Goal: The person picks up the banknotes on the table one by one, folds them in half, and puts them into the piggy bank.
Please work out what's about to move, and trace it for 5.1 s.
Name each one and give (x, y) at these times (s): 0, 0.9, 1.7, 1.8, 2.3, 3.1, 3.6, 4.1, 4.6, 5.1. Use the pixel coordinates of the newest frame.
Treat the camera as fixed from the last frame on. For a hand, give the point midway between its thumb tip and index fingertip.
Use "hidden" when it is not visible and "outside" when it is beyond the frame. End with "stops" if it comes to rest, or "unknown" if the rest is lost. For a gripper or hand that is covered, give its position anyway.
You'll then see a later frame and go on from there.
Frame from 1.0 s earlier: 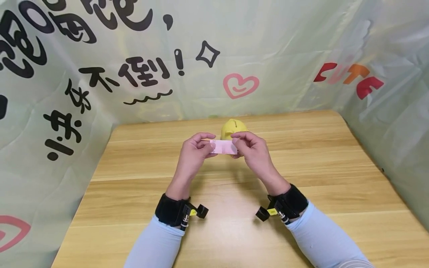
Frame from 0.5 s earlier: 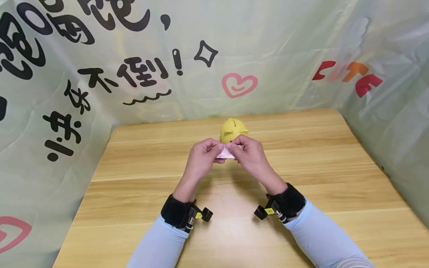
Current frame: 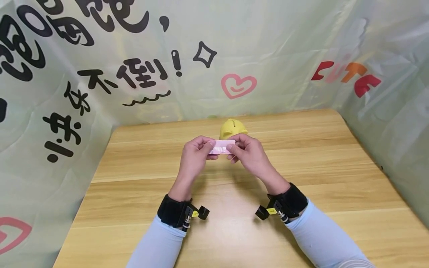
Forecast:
pink banknote: (222, 147) (222, 142) (221, 144) (221, 144) (225, 150) (225, 144) (238, 130) (242, 111) (236, 110) (236, 111)
left hand: (219, 142) (215, 139) (218, 142) (217, 142) (228, 150) (223, 147) (226, 139) (236, 124) stops
right hand: (230, 145) (234, 139) (234, 143) (234, 143) (229, 151) (237, 142) (240, 128) (247, 107) (238, 109) (237, 109)

